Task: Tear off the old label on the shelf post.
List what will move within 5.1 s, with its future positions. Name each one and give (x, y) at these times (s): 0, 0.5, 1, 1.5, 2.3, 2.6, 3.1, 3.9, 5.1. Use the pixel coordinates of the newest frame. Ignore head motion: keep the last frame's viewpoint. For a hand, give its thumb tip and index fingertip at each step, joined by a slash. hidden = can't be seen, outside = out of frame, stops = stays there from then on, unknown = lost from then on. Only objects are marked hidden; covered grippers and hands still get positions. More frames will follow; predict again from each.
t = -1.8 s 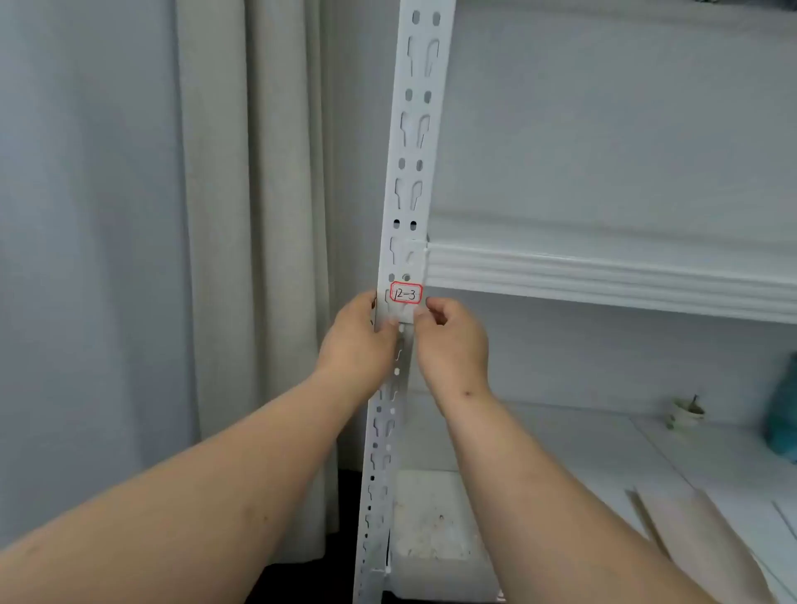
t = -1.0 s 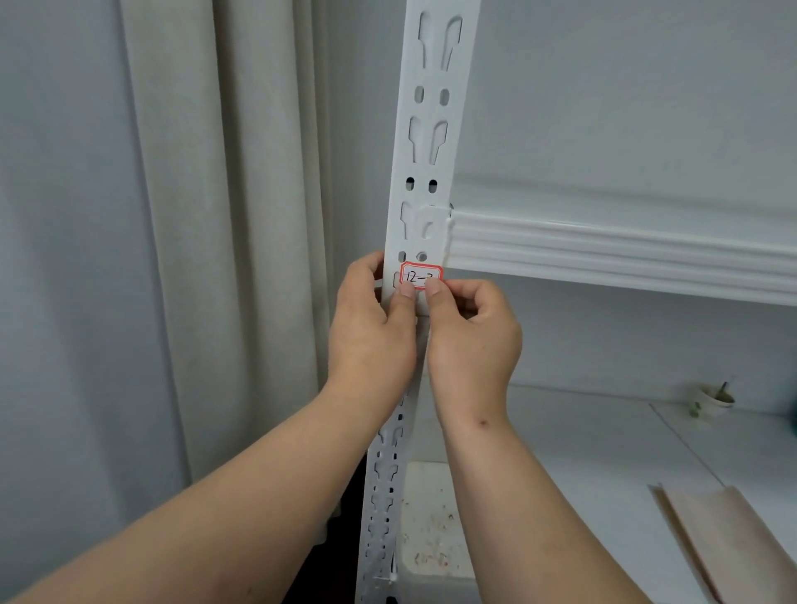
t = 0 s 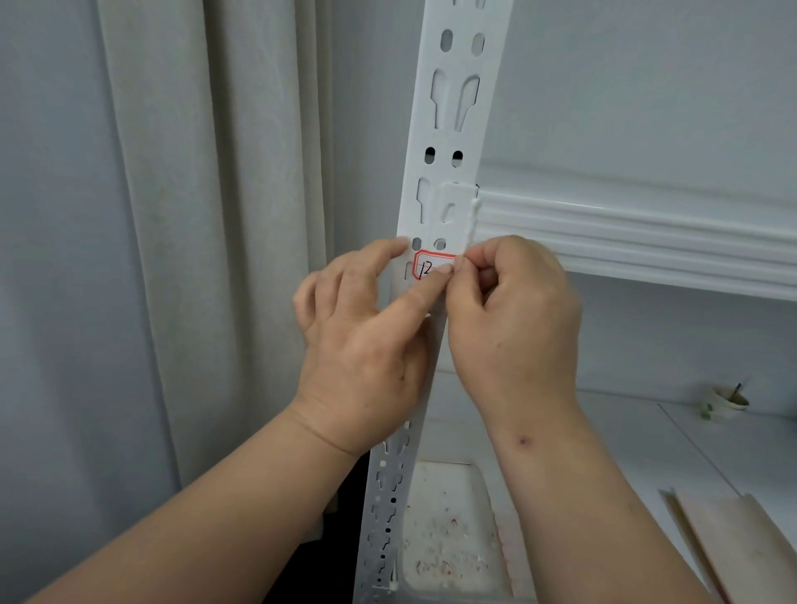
left hand: (411, 308)/(437, 269) (412, 301)/(440, 260) (391, 322)/(424, 270) (405, 319)/(431, 270) (403, 324)/(430, 271) (399, 331)/(423, 272) (400, 322)/(416, 261) (399, 300)/(423, 255) (412, 267)/(422, 253)
right hand: (468, 260)/(468, 267) (468, 257)/(468, 261) (462, 280)/(466, 271) (461, 264)/(459, 271) (451, 284)/(455, 292) (457, 278)/(469, 287) (457, 267)/(458, 268) (446, 265)/(459, 272) (442, 270)/(456, 274)

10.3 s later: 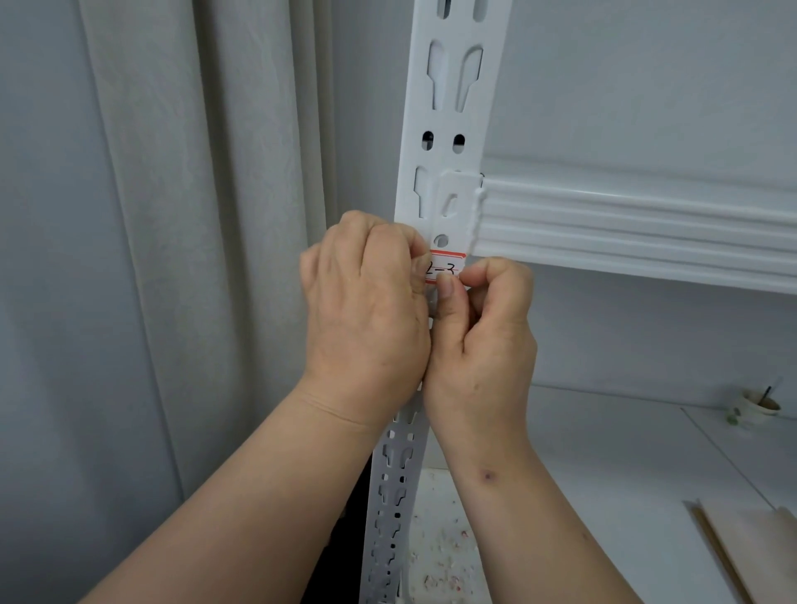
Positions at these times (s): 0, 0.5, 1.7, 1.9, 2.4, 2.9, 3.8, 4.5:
small crumpled label scrap: hidden hidden hidden hidden (432, 298) (426, 300) (436, 300) (464, 270)
left hand: (410, 254)/(410, 257) (419, 264)/(419, 257) (401, 274)/(406, 290) (401, 279)/(406, 287) (414, 291)/(426, 308) (416, 299)/(433, 298) (429, 310)/(435, 306) (438, 306)/(481, 295)
right hand: (445, 276)/(453, 280) (445, 267)/(452, 264) (450, 289)/(453, 280) (453, 291)/(457, 287) (432, 302)/(425, 270) (424, 308)/(417, 301) (434, 309)/(427, 305) (451, 276)/(454, 279)

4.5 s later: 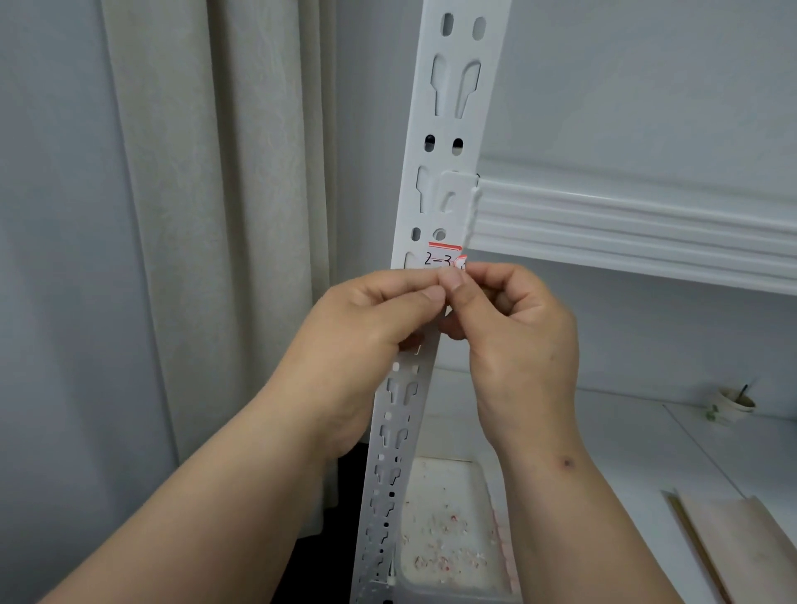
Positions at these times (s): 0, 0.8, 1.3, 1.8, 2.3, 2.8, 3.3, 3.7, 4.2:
small crumpled label scrap: (460, 263) (451, 283) (455, 283) (458, 284) (461, 284) (459, 281) (459, 282) (460, 283) (461, 293)
left hand: (435, 295)/(474, 284) (403, 261)/(426, 264) (405, 256)/(426, 262) (398, 249)/(408, 235) (402, 269)/(401, 254) (418, 282)/(425, 263) (427, 280)/(431, 270) (423, 265)/(426, 269) (420, 261)/(434, 272)
right hand: (447, 267)/(451, 271) (458, 261)/(447, 294) (445, 292)/(441, 302) (482, 272)/(473, 260) (441, 272)/(456, 284) (435, 272)/(454, 281) (438, 274)/(454, 282) (441, 276)/(453, 282) (443, 284)/(453, 291)

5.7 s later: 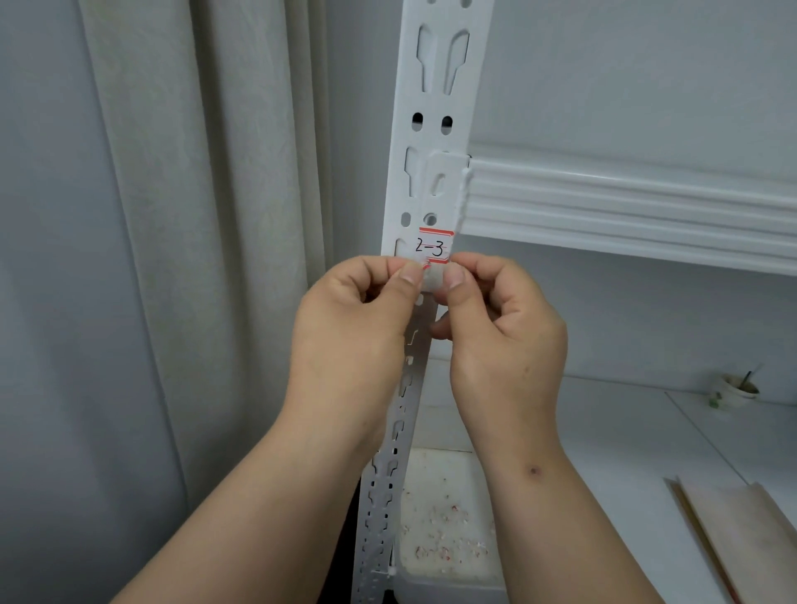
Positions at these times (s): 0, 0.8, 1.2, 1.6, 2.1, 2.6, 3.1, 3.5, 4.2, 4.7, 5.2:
left hand: (415, 262)/(430, 280) (431, 287)/(444, 287) (405, 268)/(428, 261) (394, 229)/(398, 239) (408, 225)/(399, 223) (412, 234)/(380, 215) (429, 251)/(396, 227) (423, 256)/(392, 245) (424, 254)/(393, 243) (422, 253)/(390, 244) (426, 242)/(416, 227)
right hand: (454, 267)/(443, 260) (441, 269)/(428, 272) (451, 264)/(435, 262) (472, 247)/(454, 252) (451, 249)/(449, 253) (435, 234)/(448, 257) (431, 219)/(454, 246) (434, 228)/(450, 251) (434, 230)/(449, 249) (435, 228)/(447, 249) (448, 227)/(450, 249)

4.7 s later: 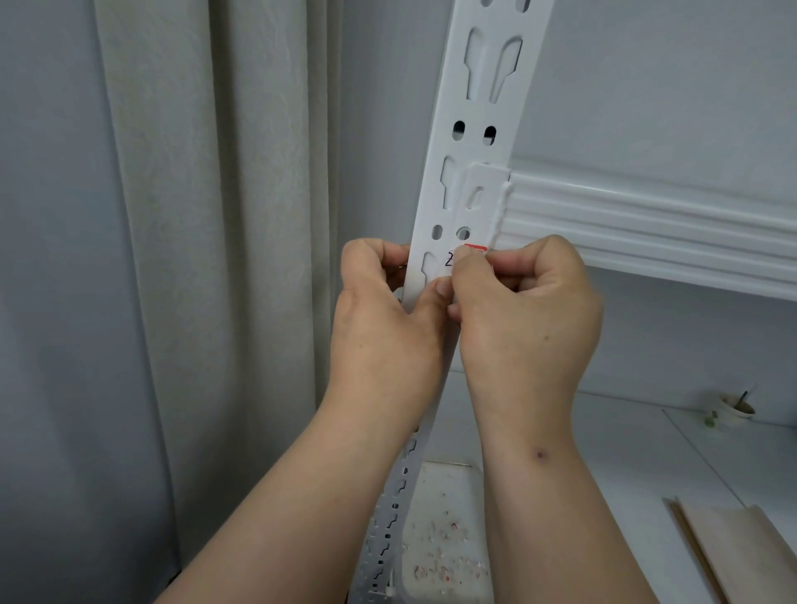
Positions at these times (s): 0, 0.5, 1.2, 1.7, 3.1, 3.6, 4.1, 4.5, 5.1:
white label with red border: (466, 255) (465, 258) (470, 262) (471, 262) (475, 263) (475, 265) (485, 258) (476, 260) (464, 263)
left hand: (450, 267)/(418, 257) (458, 257)/(453, 242) (447, 243)/(444, 250) (443, 256)/(439, 256) (460, 246)/(455, 246) (460, 249)/(451, 252) (473, 250)/(465, 253) (469, 274)/(463, 277) (460, 307)/(483, 313)
right hand: (467, 243)/(481, 265) (482, 242)/(486, 266) (502, 256)/(490, 264) (498, 258)/(486, 266) (506, 267)/(488, 278) (511, 271)/(496, 280) (510, 274)/(496, 282) (510, 278)/(495, 287) (469, 304)/(459, 298)

